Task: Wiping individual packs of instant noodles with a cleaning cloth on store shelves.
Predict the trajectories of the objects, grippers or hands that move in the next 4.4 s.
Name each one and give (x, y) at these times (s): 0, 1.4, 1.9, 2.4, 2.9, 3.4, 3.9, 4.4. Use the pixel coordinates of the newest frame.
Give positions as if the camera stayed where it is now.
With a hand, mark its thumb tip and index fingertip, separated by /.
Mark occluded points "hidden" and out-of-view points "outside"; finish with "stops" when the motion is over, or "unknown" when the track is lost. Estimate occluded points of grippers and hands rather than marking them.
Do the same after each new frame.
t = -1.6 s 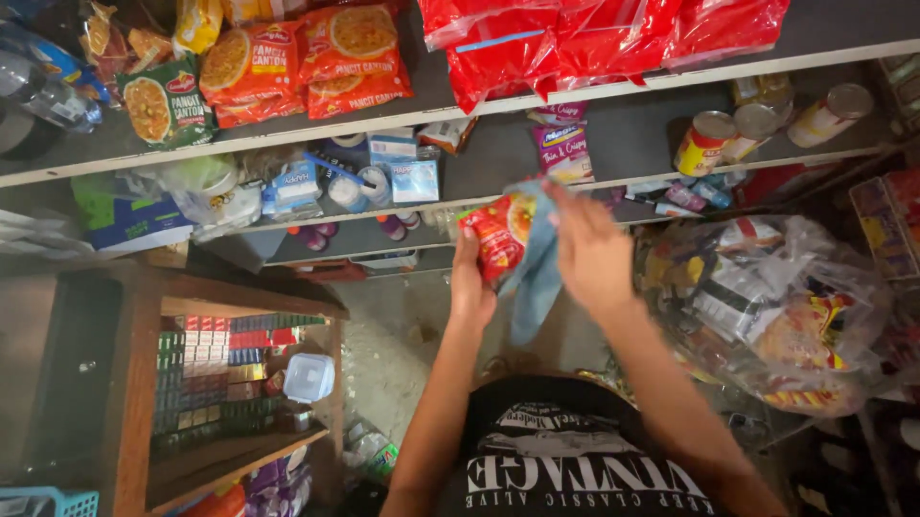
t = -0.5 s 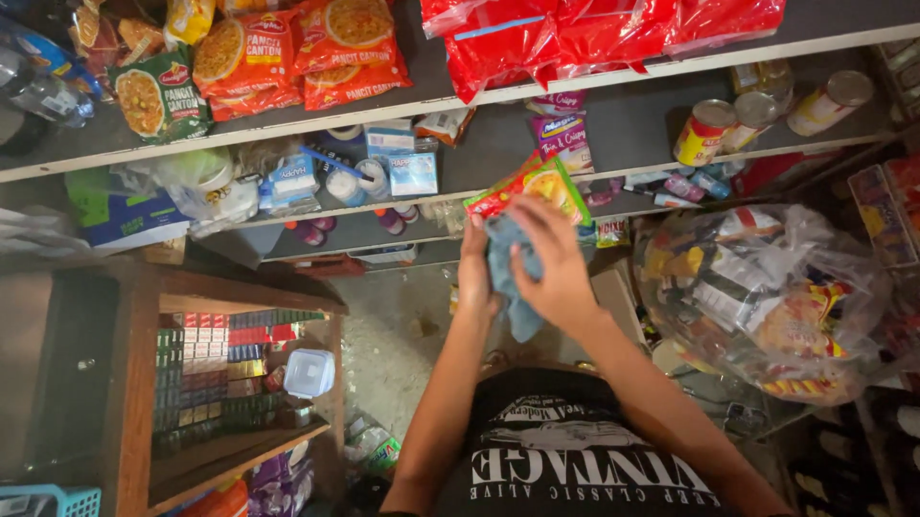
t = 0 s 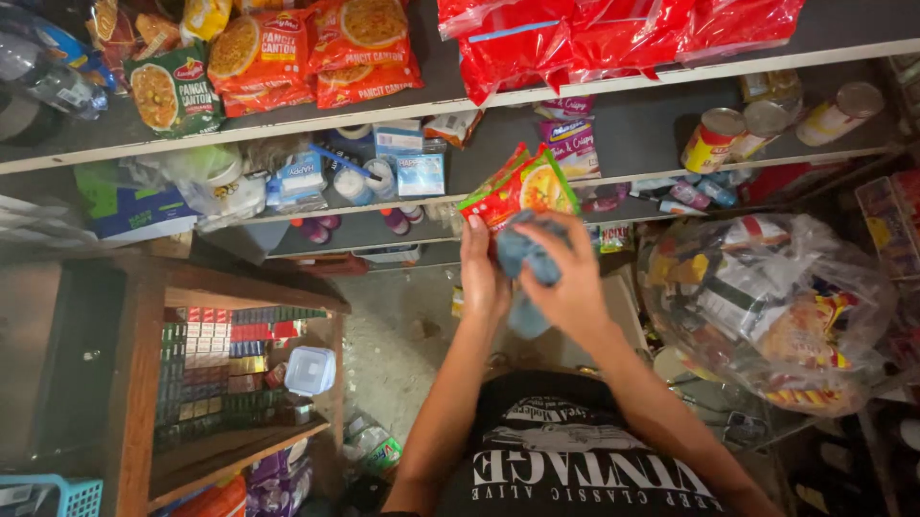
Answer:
blue cleaning cloth: (529, 258) (555, 270) (572, 257) (555, 247) (538, 282) (528, 277) (558, 288) (571, 262)
red and green noodle packs: (520, 198) (544, 204) (526, 236) (518, 255) (505, 235) (498, 235) (502, 236) (493, 241)
left hand: (473, 218)/(490, 201) (547, 261)/(560, 244) (490, 216)/(511, 197) (497, 224)/(512, 213) (473, 211)/(501, 195) (469, 212)/(499, 206) (466, 228)/(461, 193) (442, 212)/(471, 183)
right hand: (526, 269)/(521, 226) (588, 213)/(574, 184) (544, 249)/(560, 200) (535, 247)/(528, 222) (531, 304)/(511, 276) (517, 295)/(504, 269) (551, 254)/(553, 232) (559, 246)/(566, 213)

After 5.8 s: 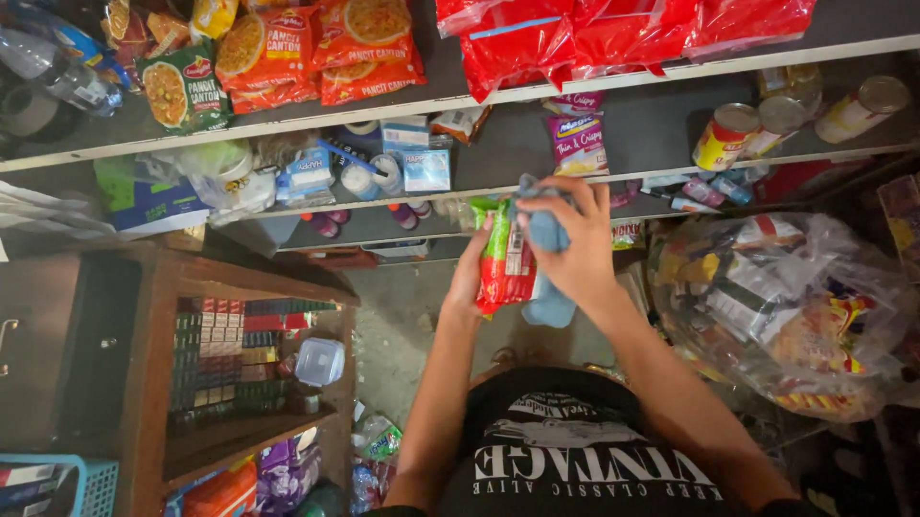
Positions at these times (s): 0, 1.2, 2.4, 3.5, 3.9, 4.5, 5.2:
blue cleaning cloth: (545, 244) (498, 254) (519, 272) (500, 280) (527, 233) (521, 260) (540, 287)
red and green noodle packs: (503, 256) (477, 233) (487, 230) (474, 242) (493, 255) (478, 233) (485, 230)
left hand: (485, 223)/(513, 216) (448, 206)/(474, 184) (452, 222)/(490, 207) (438, 220)/(478, 202) (458, 230)/(484, 217) (465, 233)/(448, 207) (459, 224)/(446, 203)
right hand: (522, 229)/(518, 211) (495, 275)/(486, 253) (503, 282)/(502, 257) (489, 297)/(481, 277) (510, 237)/(506, 220) (508, 269)/(505, 251) (528, 294)/(516, 279)

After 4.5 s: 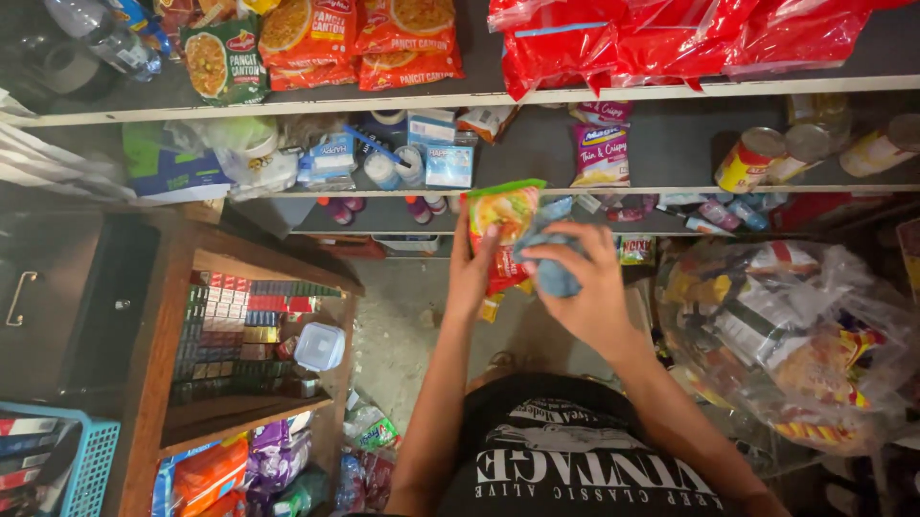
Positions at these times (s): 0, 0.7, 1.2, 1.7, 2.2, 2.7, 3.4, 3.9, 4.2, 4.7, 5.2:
blue cleaning cloth: (551, 258) (562, 289) (570, 319) (505, 279) (314, 73) (337, 0) (370, 42) (387, 49) (398, 138) (428, 178) (417, 154)
red and green noodle packs: (505, 230) (511, 227) (511, 224) (470, 165) outside outside outside outside stops
left hand: (491, 228)/(475, 201) (486, 219)/(473, 197) (473, 229)/(434, 189) (433, 174)/(416, 148) outside outside outside outside (306, 45)/outside (382, 132)/(369, 83) (382, 85)/(351, 28)
right hand: (536, 267)/(535, 249) (549, 294)/(540, 278) (566, 264)/(565, 225) (488, 246)/(514, 169) outside outside outside outside (321, 70)/outside (392, 142)/(395, 71) (391, 97)/(409, 50)

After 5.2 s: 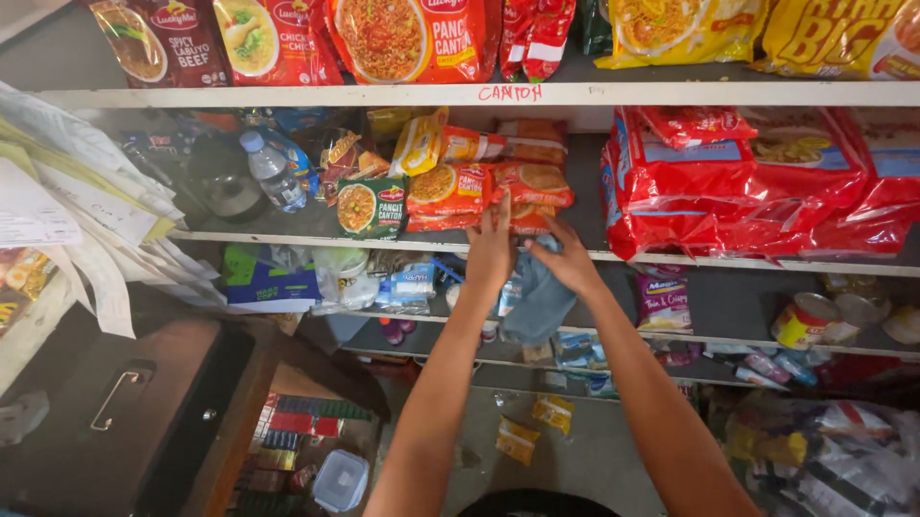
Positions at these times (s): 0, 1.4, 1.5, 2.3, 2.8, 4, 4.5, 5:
blue cleaning cloth: (539, 294) (579, 331) (580, 342) (605, 459) (550, 418) (627, 441) (656, 466) (618, 443)
orange Pancit Canton noodle pack: (530, 185) (551, 232) (552, 241) (551, 367) (560, 391) (593, 402) (606, 402) (620, 406)
left hand: (515, 236)/(503, 194) (508, 255)/(510, 255) (505, 264)/(508, 264) (508, 357)/(540, 342) (552, 381)/(569, 350) (596, 385)/(608, 360) (592, 381)/(614, 363) (608, 413)/(627, 372)
right hand: (527, 246)/(542, 212) (589, 272)/(611, 234) (588, 275)/(603, 240) (600, 424)/(593, 376) (546, 441)/(543, 401) (617, 428)/(613, 403) (650, 453)/(645, 430) (613, 458)/(604, 435)

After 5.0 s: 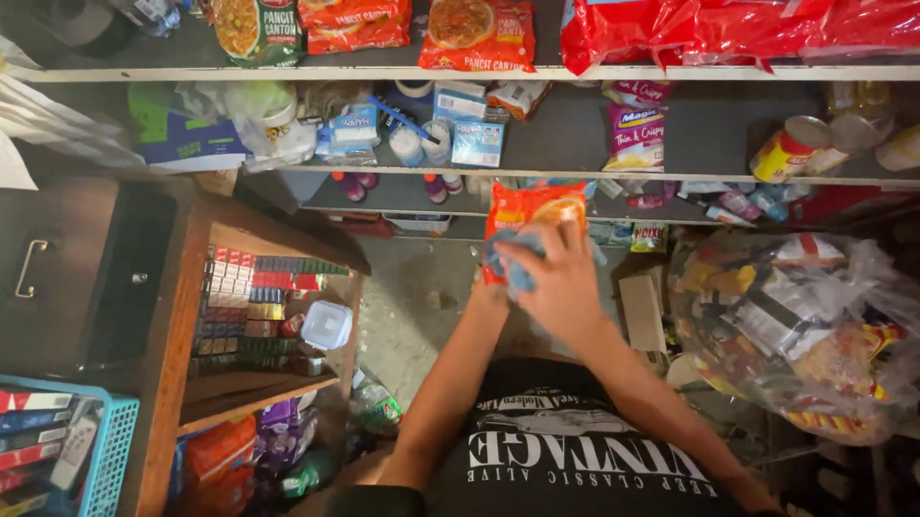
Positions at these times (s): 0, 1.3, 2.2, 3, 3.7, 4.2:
blue cleaning cloth: (515, 258) (560, 223) (527, 241) (563, 217) (540, 248) (552, 228)
orange Pancit Canton noodle pack: (535, 225) (499, 219) (541, 227) (515, 234) (515, 222) (514, 242)
left hand: (514, 232)/(543, 189) (477, 195)/(503, 171) (518, 222)/(553, 189) (502, 200)/(530, 184) (521, 222)/(531, 179) (501, 213)/(530, 205)
right hand: (510, 274)/(499, 251) (554, 223)/(550, 198) (519, 250)/(516, 233) (557, 207)/(558, 192) (529, 254)/(525, 238) (547, 218)/(549, 198)

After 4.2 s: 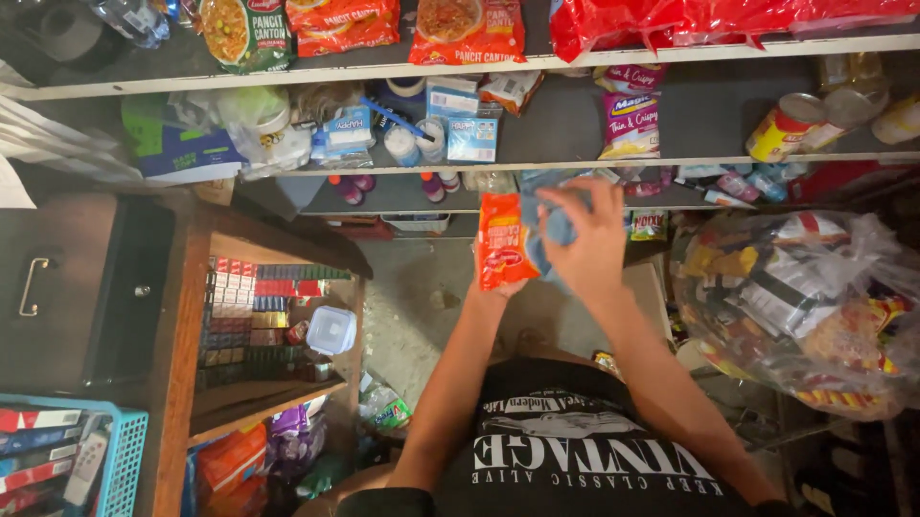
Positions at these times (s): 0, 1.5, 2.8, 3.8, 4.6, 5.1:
blue cleaning cloth: (549, 223) (545, 259) (540, 224) (555, 223) (542, 224) (544, 222)
orange Pancit Canton noodle pack: (512, 238) (527, 225) (510, 199) (504, 203) (529, 234) (521, 231)
left hand: (498, 210)/(526, 200) (507, 195)/(514, 175) (477, 188)/(480, 150) (496, 221)/(476, 153) (521, 264)/(529, 178) (513, 250)/(521, 178)
right hand: (544, 212)/(544, 193) (516, 257)/(545, 210) (522, 249)/(533, 192) (539, 257)/(565, 174) (545, 280)/(549, 181) (547, 278)/(548, 185)

